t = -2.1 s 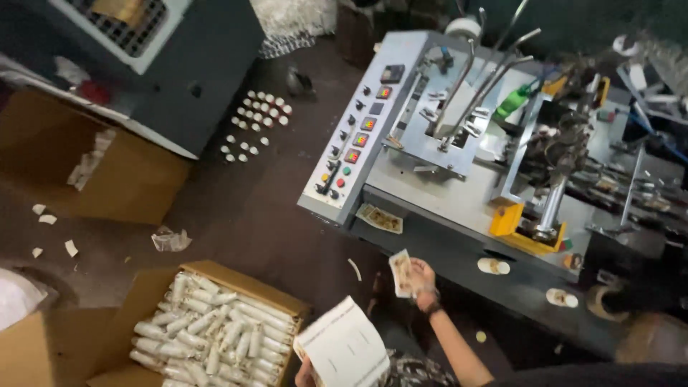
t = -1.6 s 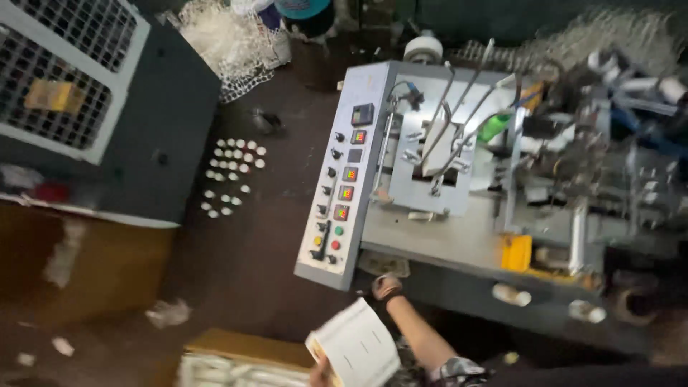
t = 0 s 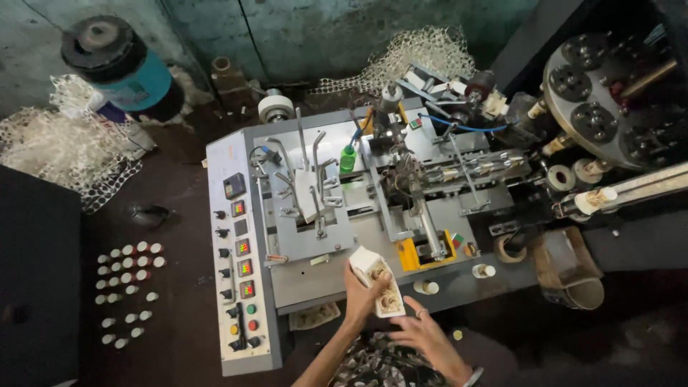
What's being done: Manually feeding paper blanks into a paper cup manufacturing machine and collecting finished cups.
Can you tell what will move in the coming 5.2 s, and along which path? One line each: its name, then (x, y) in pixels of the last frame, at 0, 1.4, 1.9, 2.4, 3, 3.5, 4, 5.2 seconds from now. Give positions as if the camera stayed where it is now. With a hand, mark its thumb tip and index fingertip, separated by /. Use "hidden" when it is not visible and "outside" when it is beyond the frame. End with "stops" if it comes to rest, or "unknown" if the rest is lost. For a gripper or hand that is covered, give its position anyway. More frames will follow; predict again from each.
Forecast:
thick stack of printed cup blanks: (377, 282) (386, 252) stops
small stack of printed cup blanks: hidden (323, 306) (321, 302) (318, 269) (312, 266) stops
thin bunch of printed cup blanks: hidden hidden hidden hidden (385, 251) (361, 269) (332, 298) hidden
left hand: (387, 276)/(358, 258) (326, 312)/(317, 286) (324, 296)/(319, 283) (312, 289)/(303, 265) (334, 284)/(325, 256) (356, 286)/(348, 248) (335, 298)/(329, 285) (330, 288)/(316, 256)
right hand: (410, 312)/(401, 302) (358, 304)/(349, 285) (343, 319)/(342, 300) (338, 283)/(336, 259) (386, 267)/(395, 244) (369, 283)/(377, 270) (339, 322)/(344, 295) (370, 273)/(377, 250)

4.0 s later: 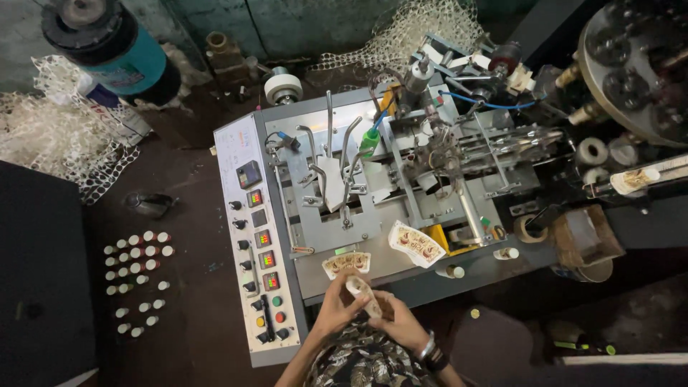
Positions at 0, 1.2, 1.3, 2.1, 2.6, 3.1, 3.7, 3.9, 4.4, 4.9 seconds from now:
thin bunch of printed cup blanks: hidden (401, 248) (374, 276) (348, 270) hidden hidden hidden hidden hidden hidden
thin bunch of printed cup blanks: hidden hidden hidden hidden hidden (382, 288) (351, 296) (345, 269) hidden hidden
left hand: (368, 297)/(361, 283) (362, 286)/(345, 253) (374, 288)/(363, 253) (343, 289)/(332, 264) (340, 286)/(329, 257) (377, 292)/(375, 264) (352, 292)/(348, 281) (341, 289)/(328, 260) (341, 284)/(326, 256) (372, 291)/(369, 279)
right hand: (371, 319)/(372, 290) (402, 269)/(408, 245) (383, 289)/(384, 264) (362, 286)/(360, 265) (414, 262)/(421, 242) (378, 302)/(380, 275) (361, 309)/(364, 296) (364, 281)/(356, 257) (415, 262)/(424, 243) (379, 306)/(378, 281)

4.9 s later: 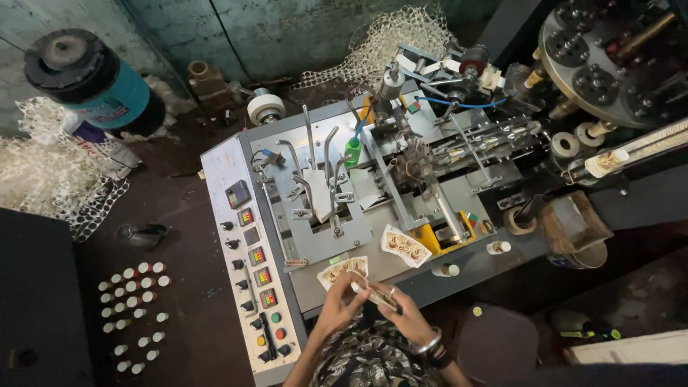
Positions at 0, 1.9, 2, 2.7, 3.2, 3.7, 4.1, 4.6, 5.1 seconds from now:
thin bunch of printed cup blanks: (374, 296) (369, 274) (368, 283) (342, 270) hidden hidden hidden hidden hidden
thin bunch of printed cup blanks: hidden hidden hidden hidden hidden (400, 246) (371, 295) (353, 300) hidden
left hand: (369, 293)/(364, 282) (364, 293)/(360, 274) (359, 293)/(355, 279) (335, 292)/(322, 268) (339, 290)/(319, 265) (361, 289)/(343, 257) (367, 293)/(360, 282) (351, 294)/(345, 281) (334, 290)/(324, 265)
right hand: (377, 308)/(374, 284) (399, 298)/(390, 283) (387, 298)/(379, 280) (358, 280)/(352, 247) (385, 263)/(398, 234) (398, 270)/(405, 251) (373, 309)/(371, 282) (362, 313)/(366, 296) (388, 261)/(397, 238)

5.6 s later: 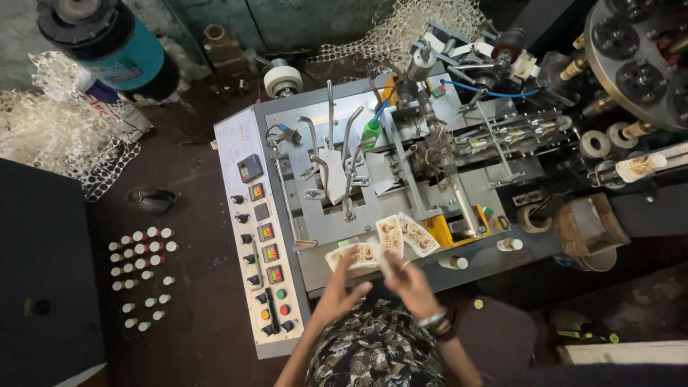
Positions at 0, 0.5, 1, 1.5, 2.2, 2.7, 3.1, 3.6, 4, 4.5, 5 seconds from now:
thin bunch of printed cup blanks: (389, 263) (364, 282) (357, 270) hidden hidden hidden hidden hidden hidden hidden hidden
thin bunch of printed cup blanks: hidden hidden hidden hidden hidden hidden hidden hidden hidden (413, 246) (380, 293)
loose printed cup blank: (389, 234) (389, 234) (389, 234) (389, 234) (389, 234) (390, 256) (416, 258) (417, 259) hidden hidden hidden
left hand: (368, 282)/(352, 245) (364, 280)/(359, 272) (357, 280)/(347, 258) (346, 276)/(333, 246) (343, 279)/(326, 250) (346, 280)/(325, 250) (347, 282)/(325, 253) (344, 288)/(325, 261) (347, 285)/(330, 258) (374, 274)/(362, 242) (376, 280)/(371, 249)
right hand: (387, 277)/(388, 253) (372, 297)/(369, 271) (371, 288)/(372, 265) (384, 281)/(392, 260) (417, 268)/(412, 261) (396, 273)/(387, 263) (431, 265)/(420, 256) (426, 265)/(423, 252) (407, 248)/(420, 234) (407, 261)/(413, 248) (391, 337)/(386, 297)

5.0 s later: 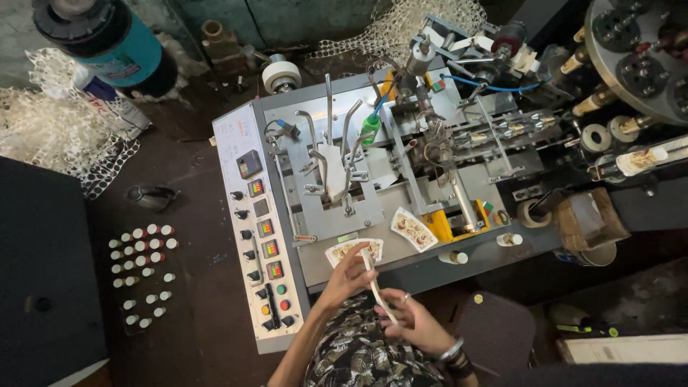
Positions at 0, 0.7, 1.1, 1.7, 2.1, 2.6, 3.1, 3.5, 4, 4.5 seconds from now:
thin bunch of printed cup blanks: (377, 288) (381, 273) (375, 270) (365, 269) (372, 279) (373, 281) (362, 273) (373, 260) (412, 223) hidden
left hand: (373, 275)/(368, 244) (371, 263)/(365, 238) (361, 258)/(365, 242) (356, 263)/(355, 234) (363, 270)/(362, 242) (368, 285)/(362, 257) (303, 317)/(281, 304) stops
right hand: (388, 332)/(383, 292) (401, 285)/(403, 276) (409, 300)/(407, 290) (375, 302)/(377, 274) (382, 306)/(378, 287) (379, 297)/(379, 275) (372, 292)/(370, 271) (378, 284)/(383, 258) (414, 241)/(424, 223) (392, 235)/(396, 225)

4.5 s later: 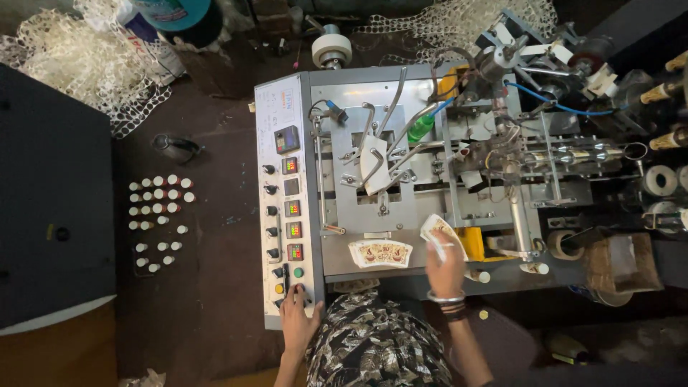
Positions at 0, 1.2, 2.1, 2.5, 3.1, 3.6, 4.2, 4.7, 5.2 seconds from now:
thick stack of printed cup blanks: (442, 235) (442, 235) (442, 235) (442, 235) (442, 235) (442, 235) (453, 238) (461, 242) (463, 239)
yellow-stained cup blank: hidden hidden (289, 179) (344, 252) (402, 306) (379, 309) (363, 286) hidden hidden
left hand: (320, 303)/(298, 286) (319, 299)/(298, 282) (318, 299)/(296, 283) (334, 274)/(330, 253) (397, 295)/(398, 292) (369, 306)/(372, 308) (358, 289)/(353, 286) (389, 305)/(385, 290) (433, 294)/(432, 271)
right hand: (426, 244)/(432, 234) (323, 164)/(346, 166) (286, 202)/(289, 190) (373, 265)/(373, 258) (410, 300)/(410, 290) (435, 303)/(435, 298) (449, 257)/(464, 243) (457, 258)/(482, 240) (478, 277)/(477, 259)

